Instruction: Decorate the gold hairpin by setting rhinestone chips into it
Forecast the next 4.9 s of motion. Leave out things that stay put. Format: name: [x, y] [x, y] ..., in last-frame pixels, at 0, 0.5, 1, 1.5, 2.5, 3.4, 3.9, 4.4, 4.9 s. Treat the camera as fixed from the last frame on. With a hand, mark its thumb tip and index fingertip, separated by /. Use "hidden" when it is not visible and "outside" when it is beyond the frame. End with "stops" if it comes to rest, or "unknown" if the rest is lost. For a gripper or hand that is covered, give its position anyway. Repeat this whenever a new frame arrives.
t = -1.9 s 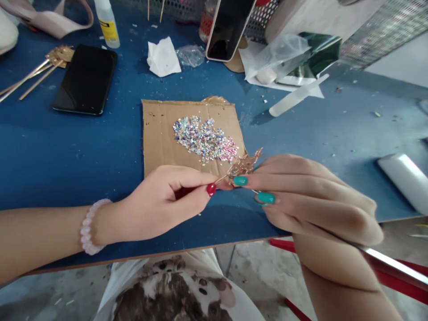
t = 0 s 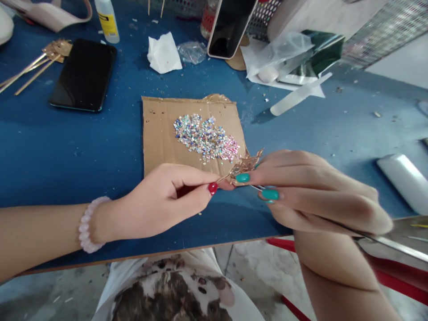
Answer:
gold filigree hairpin: [240, 166] [237, 166] [238, 166] [238, 165] [238, 166] [238, 166] [238, 167] [238, 166] [222, 174]
metal tweezers: [351, 231] [355, 241] [348, 229] [341, 219] hidden [342, 224] [347, 226] [353, 229] [311, 200]
left hand: [211, 189]/[220, 204] [210, 188]/[206, 211] [212, 190]/[232, 201] [212, 189]/[224, 208] [212, 189]/[222, 208] [212, 189]/[224, 203] [212, 189]/[219, 211] [212, 188]/[213, 210] [205, 184]/[215, 193]
right hand: [266, 197]/[268, 217] [270, 206]/[261, 214] unknown

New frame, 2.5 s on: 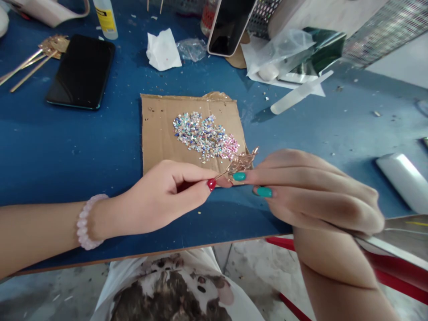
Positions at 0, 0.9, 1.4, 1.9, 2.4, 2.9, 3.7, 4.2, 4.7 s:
gold filigree hairpin: [237, 164] [238, 165] [237, 165] [238, 164] [222, 173] [220, 173] [224, 170] stops
metal tweezers: hidden [343, 223] [349, 225] [355, 227] [311, 199] [315, 211] [321, 213] [318, 213] [317, 211]
left hand: [211, 187]/[221, 207] [212, 187]/[223, 202] [211, 188]/[218, 209] [211, 187]/[213, 209] [204, 182]/[214, 192] [208, 182]/[216, 192] [205, 180]/[217, 197] stops

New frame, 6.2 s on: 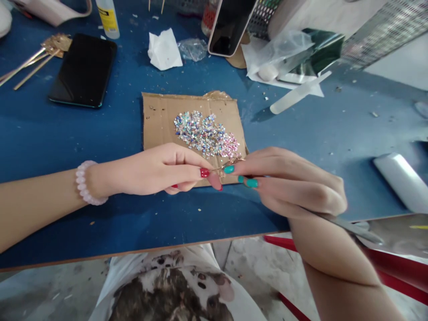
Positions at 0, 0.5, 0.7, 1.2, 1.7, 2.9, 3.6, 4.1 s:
metal tweezers: [321, 216] [317, 209] [317, 210] [314, 220] [319, 215] [320, 215] [310, 221] [309, 217]

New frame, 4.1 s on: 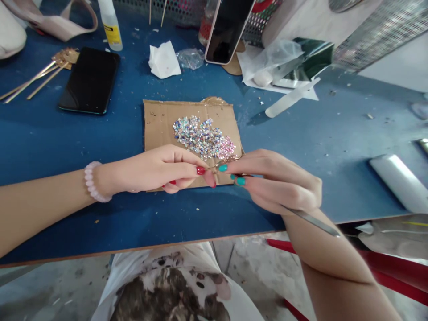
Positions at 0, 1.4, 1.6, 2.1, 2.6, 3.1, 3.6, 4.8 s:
metal tweezers: [294, 211] [285, 208] [286, 207] [286, 209] [278, 199] [276, 199] [275, 195] [274, 192]
left hand: [200, 177]/[210, 193] [201, 173]/[207, 187] stops
right hand: [245, 187]/[242, 197] [245, 181]/[237, 196] [245, 184]/[236, 196] [242, 183]/[234, 190] [240, 178]/[236, 191] stops

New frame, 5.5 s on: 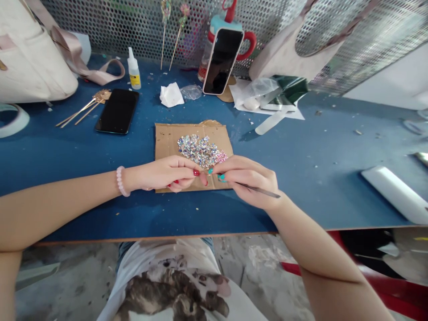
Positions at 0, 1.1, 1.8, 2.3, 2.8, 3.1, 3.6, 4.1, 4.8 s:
metal tweezers: [249, 186] [254, 181] [254, 181] [255, 180] [257, 179] [257, 180] [258, 184] [257, 182] [258, 185]

